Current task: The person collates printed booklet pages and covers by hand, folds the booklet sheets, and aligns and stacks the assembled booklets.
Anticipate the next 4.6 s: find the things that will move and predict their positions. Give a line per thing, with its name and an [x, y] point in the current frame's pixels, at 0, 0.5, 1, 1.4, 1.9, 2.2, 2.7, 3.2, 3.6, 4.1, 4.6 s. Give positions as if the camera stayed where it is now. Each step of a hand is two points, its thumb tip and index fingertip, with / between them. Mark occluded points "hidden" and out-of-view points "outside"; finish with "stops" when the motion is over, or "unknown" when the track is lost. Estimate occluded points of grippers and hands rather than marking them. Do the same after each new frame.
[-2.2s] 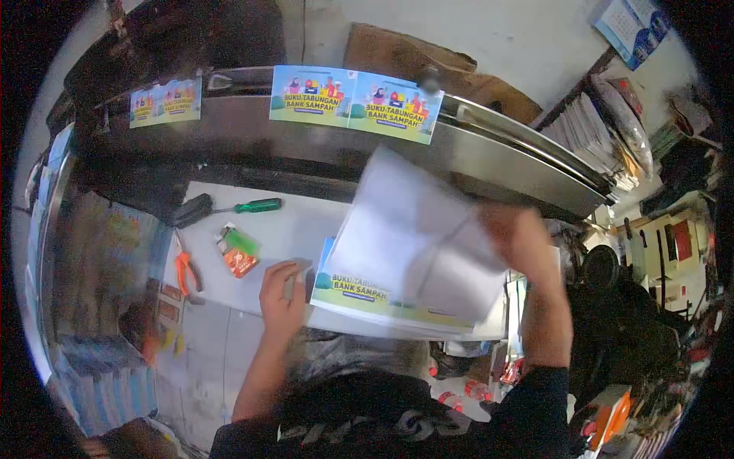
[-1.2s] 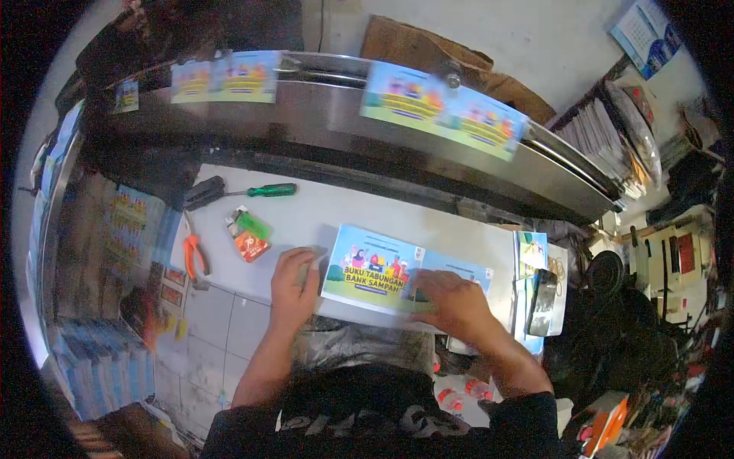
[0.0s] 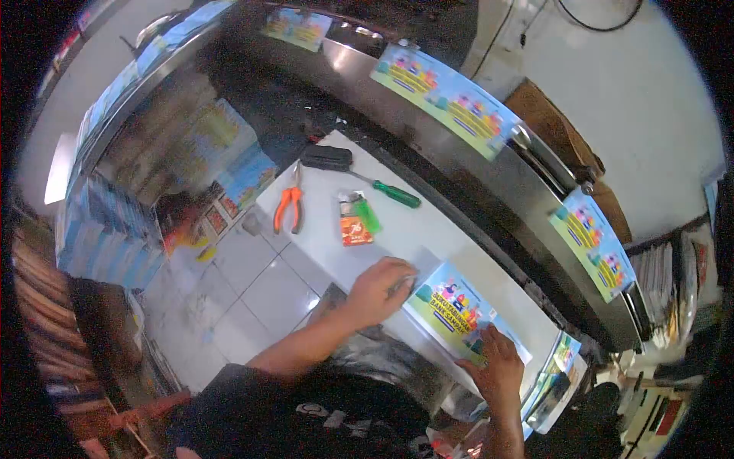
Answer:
blue illustrated booklet 3: [464, 318] [657, 234] [518, 159] [518, 159] [518, 159] [518, 159] [518, 159] [518, 159] [518, 159] [518, 159] hidden
blue illustrated booklet 4: hidden [470, 328] [470, 328] [463, 319] [655, 244] [606, 253] [518, 158] stops
blue illustrated booklet 5: hidden hidden hidden hidden [469, 329] [469, 329] [462, 317] [664, 238] [346, 46] stops
blue illustrated booklet 6: hidden hidden hidden hidden hidden hidden hidden [470, 329] [470, 329] [458, 320] [614, 247]
right hand: [461, 364]/[486, 333] [655, 285]/[663, 266] [552, 317]/[561, 300] [458, 366]/[482, 328] [646, 291]/[659, 275] [597, 291]/[601, 276] [463, 368]/[486, 329] [649, 294]/[660, 272] [545, 322]/[548, 309] [489, 354]/[497, 339] [615, 285]/[620, 266]

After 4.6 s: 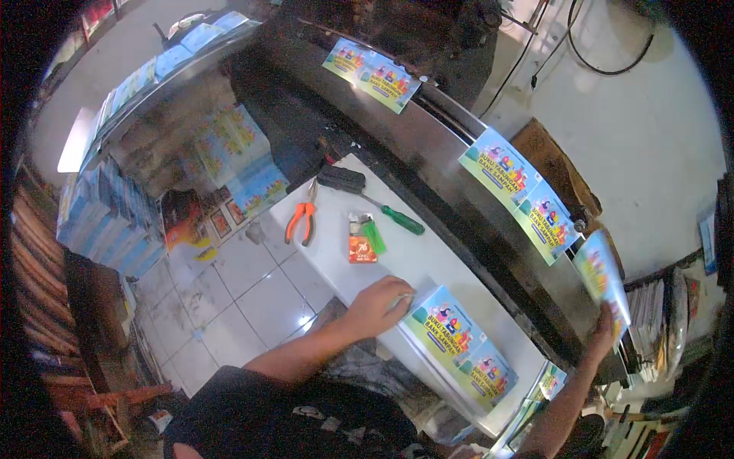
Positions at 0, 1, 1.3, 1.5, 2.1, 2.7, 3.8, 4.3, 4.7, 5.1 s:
blue illustrated booklet 6: [603, 281] [521, 195] [521, 195] [521, 195] [521, 195] [521, 195] hidden hidden hidden hidden
blue illustrated booklet 7: [462, 348] [496, 342] [628, 280] [591, 291] [386, 82] stops
blue illustrated booklet 8: hidden [463, 348] [463, 348] [463, 348] [451, 340] [595, 285] [520, 195] stops
blue illustrated booklet 9: hidden hidden hidden hidden hidden [468, 346] [451, 350] [502, 353] [600, 296] [602, 299]
left hand: [407, 301]/[411, 291] [408, 303]/[413, 293] [409, 303]/[412, 295] [406, 304]/[409, 295] [406, 303]/[410, 294] [407, 300]/[412, 293] [406, 303]/[410, 294] [404, 303]/[407, 294] [403, 300]/[408, 289] [483, 139]/[463, 122]
right hand: [602, 317]/[609, 300] [544, 346]/[547, 341] [624, 323]/[632, 297] [585, 324]/[591, 308] [483, 374]/[489, 358] [588, 327]/[595, 311] [437, 391]/[459, 365] [556, 360]/[558, 351] [591, 335]/[593, 318] [537, 373]/[545, 363]

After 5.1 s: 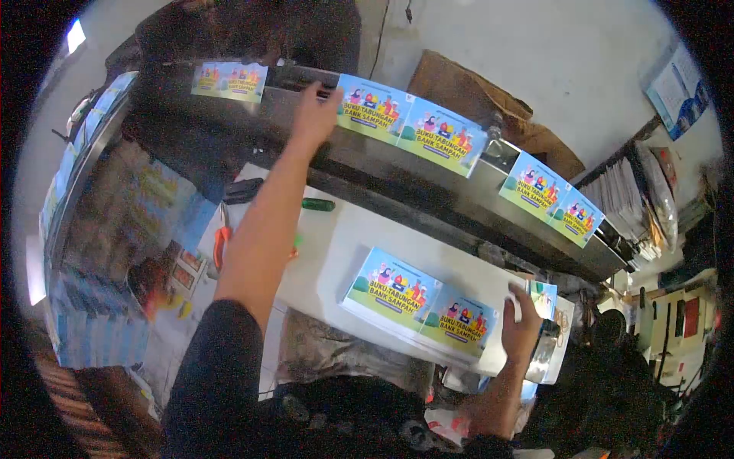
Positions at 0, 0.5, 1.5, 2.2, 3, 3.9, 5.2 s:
blue illustrated booklet 8: [409, 124] [382, 113] [212, 88] [212, 88] [212, 88] hidden hidden
blue illustrated booklet 10: [424, 302] [424, 302] [402, 304] [543, 193] stops
blue illustrated booklet 11: hidden hidden hidden [398, 306] [366, 304] [213, 82] [213, 82]
left hand: [340, 89]/[320, 83] [335, 85]/[310, 74] [321, 282]/[317, 264] [325, 286]/[325, 274] stops
right hand: [510, 301]/[514, 287] [480, 319]/[491, 300] [438, 321]/[438, 305] [528, 259]/[532, 243] [421, 342]/[425, 305] [431, 326]/[435, 293] [443, 307]/[450, 283]

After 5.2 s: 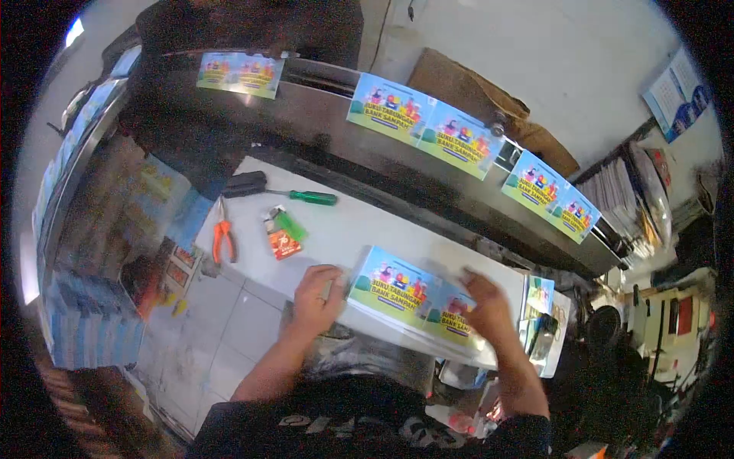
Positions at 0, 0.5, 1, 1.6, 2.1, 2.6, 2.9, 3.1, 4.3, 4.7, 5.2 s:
blue illustrated booklet 13: [420, 298] [416, 306] [436, 301] [393, 125] [393, 125] [393, 125] [393, 125] [393, 125] [393, 125] [393, 125] hidden
blue illustrated booklet 14: hidden hidden [367, 275] [367, 275] [417, 303] [498, 225] [568, 160] [549, 193] [420, 123] stops
blue illustrated booklet 15: hidden hidden hidden hidden hidden [410, 302] [410, 302] [410, 302] [602, 156] [438, 133] [438, 133]
right hand: [454, 302]/[460, 279] [420, 349]/[431, 312] [509, 278]/[506, 269] [522, 262]/[515, 248] [427, 343]/[435, 312] [557, 240]/[558, 230] [583, 211]/[583, 187] [554, 235]/[554, 217] [609, 211]/[612, 178] [497, 269]/[497, 246] [426, 350]/[428, 322]

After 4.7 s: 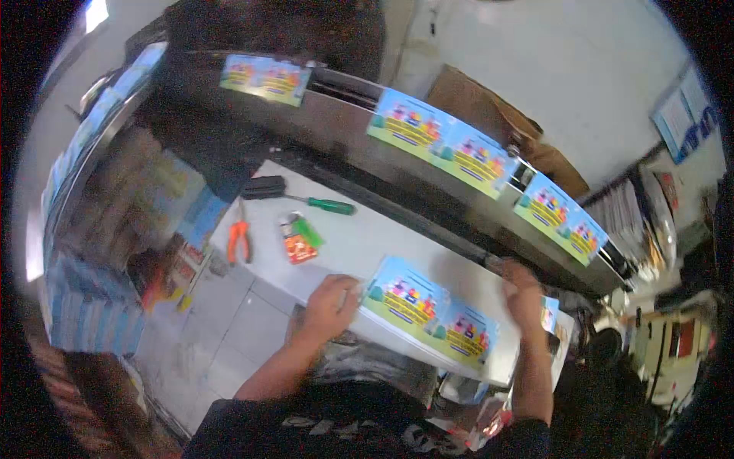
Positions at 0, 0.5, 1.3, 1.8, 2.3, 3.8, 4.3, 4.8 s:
blue illustrated booklet 16: [432, 311] [429, 318] [240, 67] stops
blue illustrated booklet 17: hidden hidden [433, 314] [421, 330] [591, 185] [443, 142] [390, 115] [199, 100]
blue illustrated booklet 18: hidden hidden hidden [424, 289] [424, 289] [557, 208] stops
left hand: [356, 294]/[356, 286] [354, 293]/[356, 285] [352, 291]/[353, 282] [354, 292]/[355, 283] [352, 291]/[352, 281] [351, 289]/[352, 279] [342, 78]/[320, 72] [373, 129]/[359, 104]
right hand: [505, 285]/[506, 264] [432, 360]/[436, 333] [548, 261]/[545, 240] [425, 366]/[430, 336] [599, 229]/[600, 203] [561, 257]/[557, 237] [449, 287]/[468, 264] [454, 286]/[471, 267]

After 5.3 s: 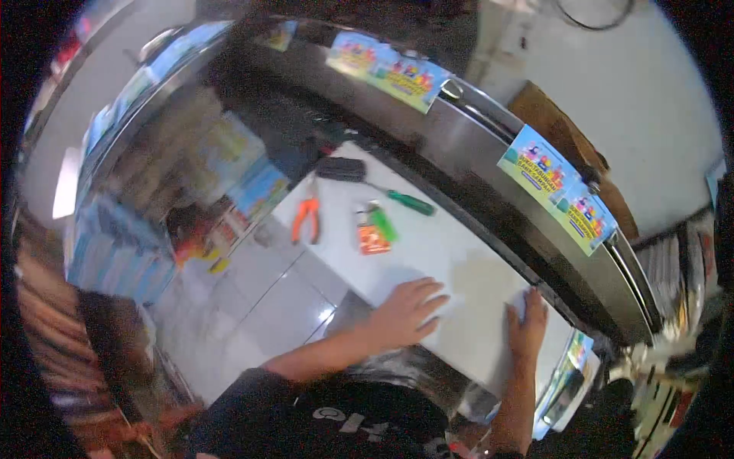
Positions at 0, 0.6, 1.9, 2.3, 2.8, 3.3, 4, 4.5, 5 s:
blue illustrated booklet 18: [556, 189] [556, 189] [556, 189] [556, 189] [369, 68] [348, 60] [431, 92] [544, 164] [568, 169]
left hand: [438, 322]/[446, 297] [446, 324]/[453, 307] [444, 328]/[451, 311] [443, 330]/[452, 314] [352, 74]/[355, 81] [327, 60]/[322, 64] [382, 121]/[375, 109] [506, 162]/[502, 157] [462, 288]/[464, 279]
right hand: [513, 310]/[529, 292] [520, 312]/[530, 297] [521, 312]/[531, 297] [520, 313]/[531, 298] [511, 301]/[528, 285] [504, 296]/[523, 281] [509, 299]/[527, 283] [511, 301]/[526, 289] [552, 421]/[587, 369]

